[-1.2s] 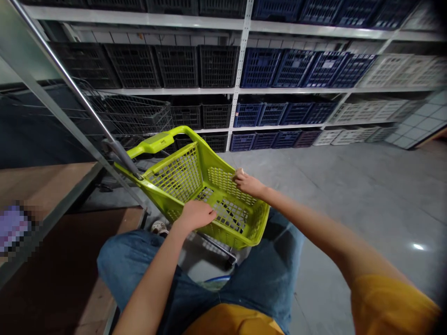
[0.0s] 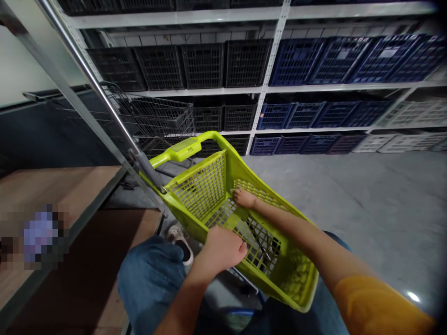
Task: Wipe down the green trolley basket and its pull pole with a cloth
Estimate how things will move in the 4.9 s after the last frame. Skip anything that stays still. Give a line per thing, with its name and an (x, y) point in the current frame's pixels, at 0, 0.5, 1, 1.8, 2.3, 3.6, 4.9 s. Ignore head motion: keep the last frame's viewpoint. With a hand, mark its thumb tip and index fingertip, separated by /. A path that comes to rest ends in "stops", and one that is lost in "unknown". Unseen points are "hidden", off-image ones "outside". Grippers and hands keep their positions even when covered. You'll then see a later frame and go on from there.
green shopping trolley with pole: (229, 212) (233, 208) (233, 207) (216, 217) (220, 210) (220, 212) (213, 220)
beige cloth: (235, 194) (262, 204) (273, 242) (262, 207) (244, 209) (264, 207) (202, 202)
left hand: (244, 242)/(234, 247) (244, 232)/(236, 237) (249, 224)/(242, 225) (207, 221)/(202, 218) (199, 220)/(199, 213) (202, 218)/(203, 210) (155, 202)/(115, 178)
right hand: (236, 200)/(236, 200) (266, 210)/(261, 208) (271, 246)/(270, 242) (266, 205)/(262, 205) (247, 211)/(245, 203) (265, 210)/(260, 202) (213, 215)/(207, 203)

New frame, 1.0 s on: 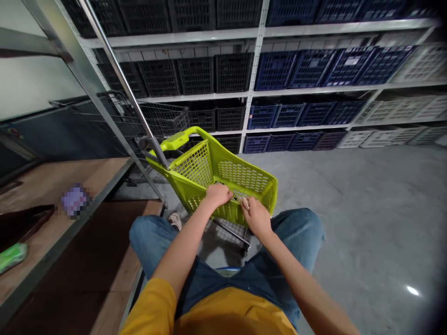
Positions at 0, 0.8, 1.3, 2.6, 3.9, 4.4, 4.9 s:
green shopping trolley with pole: (218, 181) (204, 184) (206, 180) (206, 181) (199, 180) (212, 174) (215, 171)
beige cloth: (245, 202) (242, 182) (227, 183) (243, 183) (194, 177) (220, 169) (221, 173)
left hand: (229, 192)/(225, 195) (196, 187)/(194, 187) (191, 185)/(192, 183) (193, 184)/(194, 180) (160, 169)/(135, 151) (187, 166)/(183, 152) (191, 165)/(190, 151)
right hand: (244, 204)/(244, 203) (243, 180)/(242, 182) (228, 184)/(228, 180) (243, 184)/(240, 180) (202, 185)/(198, 178) (226, 170)/(221, 168) (221, 173)/(218, 167)

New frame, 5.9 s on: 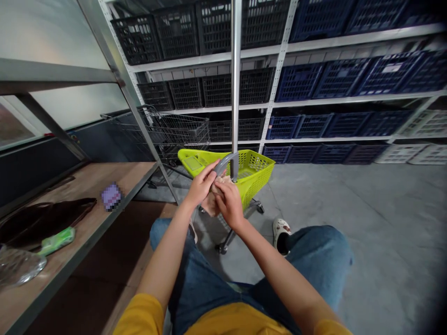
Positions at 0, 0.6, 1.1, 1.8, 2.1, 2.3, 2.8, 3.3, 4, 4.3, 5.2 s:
green shopping trolley with pole: (234, 177) (232, 176) (230, 179) (228, 182) (227, 183) (226, 185) (229, 180) stops
beige cloth: (215, 195) (220, 190) (227, 154) (232, 166) (220, 172) (233, 160) (212, 177) (205, 169) (230, 159) (218, 113) hidden
left hand: (216, 172)/(220, 162) (215, 173)/(218, 163) (214, 172)/(217, 162) (207, 174)/(209, 171) (205, 176)/(206, 171) (203, 176)/(204, 171) (198, 173)/(202, 178) (200, 176)/(202, 175) (224, 162)/(222, 157) (225, 167)/(221, 158) (226, 118)/(222, 108)
right hand: (221, 196)/(215, 183) (225, 194)/(222, 187) (237, 158)/(234, 153) (239, 172)/(234, 163) (224, 176)/(217, 171) (234, 171)/(228, 163) (211, 186)/(204, 182) (212, 174)/(206, 170) (231, 161)/(227, 153) (228, 108)/(221, 105) unknown

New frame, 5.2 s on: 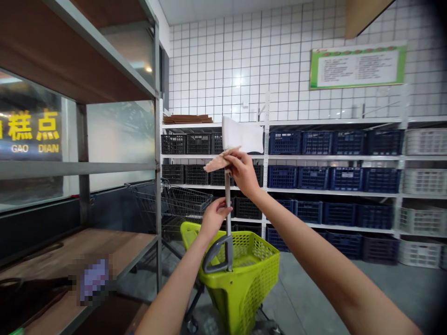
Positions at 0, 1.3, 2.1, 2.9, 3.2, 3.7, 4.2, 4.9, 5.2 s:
green shopping trolley with pole: (236, 272) (237, 249) (236, 246) (237, 248) (238, 249) (236, 244) (235, 248) (238, 255) (235, 274)
beige cloth: hidden (237, 128) (256, 125) (252, 133) (215, 141) (246, 125) (235, 131) (216, 140) (215, 169)
left hand: (233, 208)/(230, 200) (228, 167)/(224, 164) (227, 167)/(223, 164) (226, 167)/(222, 164) (226, 167)/(223, 165) (227, 167)/(223, 165) (226, 168)/(222, 165) (228, 178)/(225, 174) (225, 205)/(224, 197)

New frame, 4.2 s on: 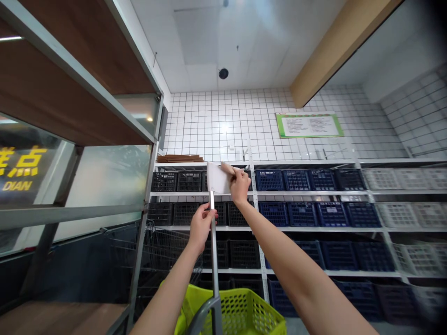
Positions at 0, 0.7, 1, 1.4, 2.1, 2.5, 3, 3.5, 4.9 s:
green shopping trolley with pole: (229, 315) (232, 325) outside outside outside outside outside (220, 332) (208, 334)
beige cloth: (223, 175) (206, 184) (206, 211) (208, 261) outside outside outside outside outside
left hand: (216, 210)/(213, 206) (218, 221)/(215, 216) (216, 253)/(215, 242) (203, 291)/(201, 288) (203, 320)/(198, 307) (201, 320)/(198, 306) (201, 319)/(197, 304) outside/(196, 318) outside

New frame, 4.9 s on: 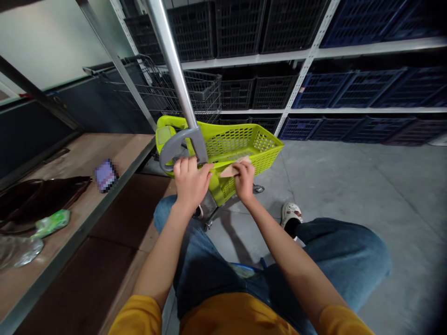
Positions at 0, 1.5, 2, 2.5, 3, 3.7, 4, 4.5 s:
green shopping trolley with pole: (223, 156) (220, 154) (225, 160) (226, 162) (241, 169) (253, 178) (244, 178) (237, 178)
beige cloth: (233, 168) (222, 180) (220, 194) (258, 174) (227, 183) (304, 189) (302, 186) (278, 187)
left hand: (211, 173)/(211, 165) (211, 173)/(213, 164) (210, 176)/(213, 166) (205, 180)/(209, 172) (213, 181)/(214, 174) (212, 183)/(216, 177) (233, 192)/(239, 184) (229, 186)/(228, 184)
right hand: (238, 174)/(233, 165) (224, 181)/(220, 178) (226, 194)/(220, 189) (260, 171)/(258, 168) (236, 188)/(232, 176) (316, 198)/(313, 183) (307, 193)/(302, 183) (283, 186)/(278, 180)

